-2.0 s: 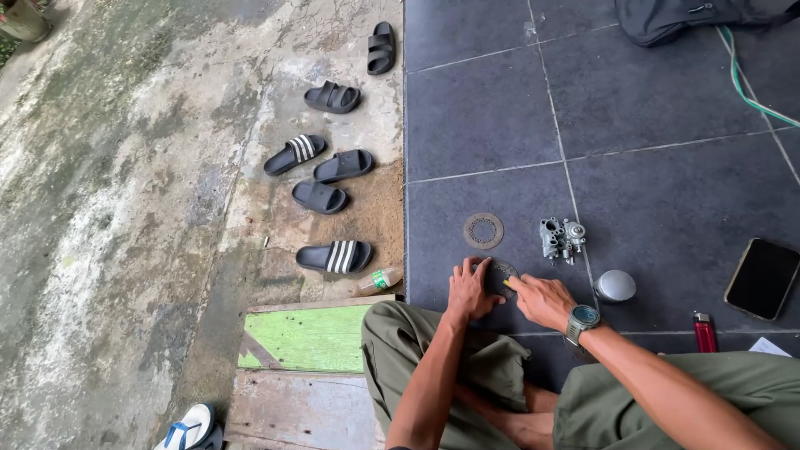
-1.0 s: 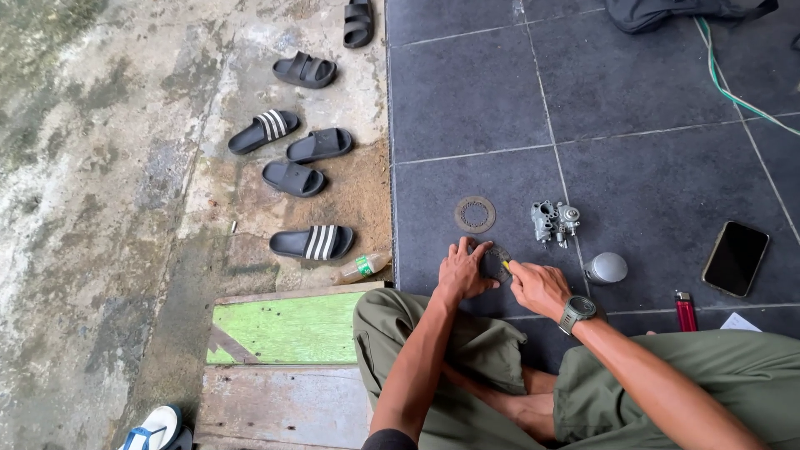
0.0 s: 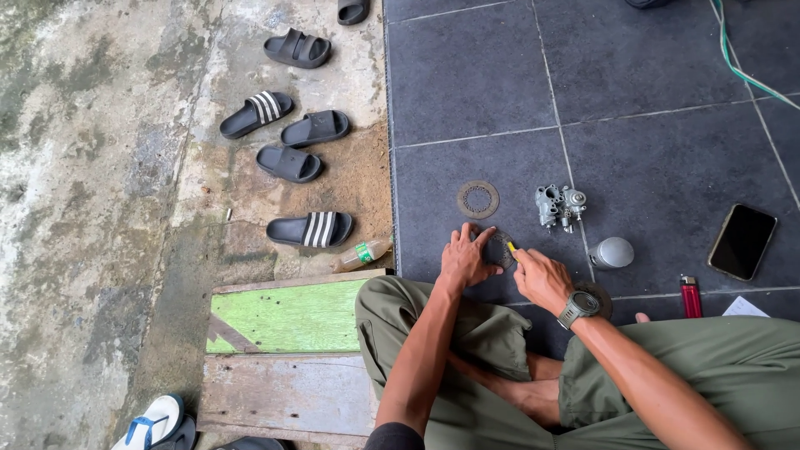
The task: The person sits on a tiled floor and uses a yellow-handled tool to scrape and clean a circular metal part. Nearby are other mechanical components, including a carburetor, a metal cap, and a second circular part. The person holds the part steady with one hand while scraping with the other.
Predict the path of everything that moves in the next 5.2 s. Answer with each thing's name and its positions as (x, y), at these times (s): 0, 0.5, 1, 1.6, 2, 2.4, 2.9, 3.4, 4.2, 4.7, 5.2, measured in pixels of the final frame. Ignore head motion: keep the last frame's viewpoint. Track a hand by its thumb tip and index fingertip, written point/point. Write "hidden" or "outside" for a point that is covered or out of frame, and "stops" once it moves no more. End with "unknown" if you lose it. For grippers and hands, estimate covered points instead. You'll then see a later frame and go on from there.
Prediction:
yellow-handled scraping tool: (520, 261) (523, 276) stops

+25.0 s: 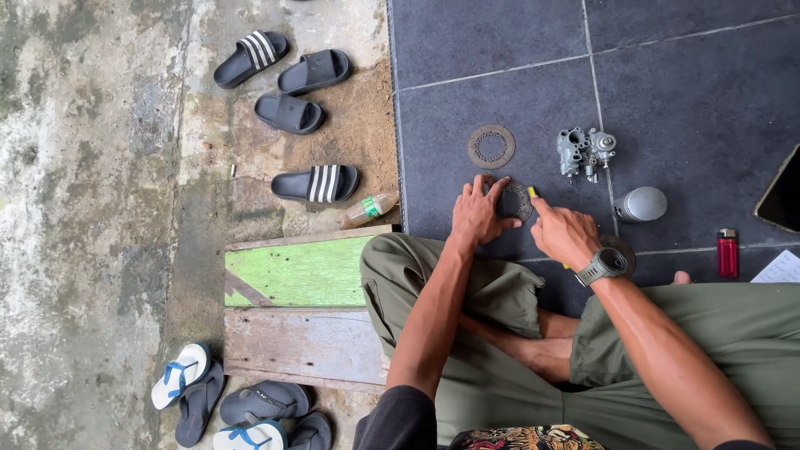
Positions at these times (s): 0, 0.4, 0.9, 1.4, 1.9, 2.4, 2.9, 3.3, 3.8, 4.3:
right hand: (540, 220)/(536, 203) (539, 225)/(534, 204) (542, 223)/(533, 201) (543, 226)/(535, 203) (541, 224)/(533, 204) (540, 222)/(531, 204) (540, 225)/(531, 207) (547, 226)/(535, 204) (546, 231)/(527, 207) (545, 235)/(523, 211)

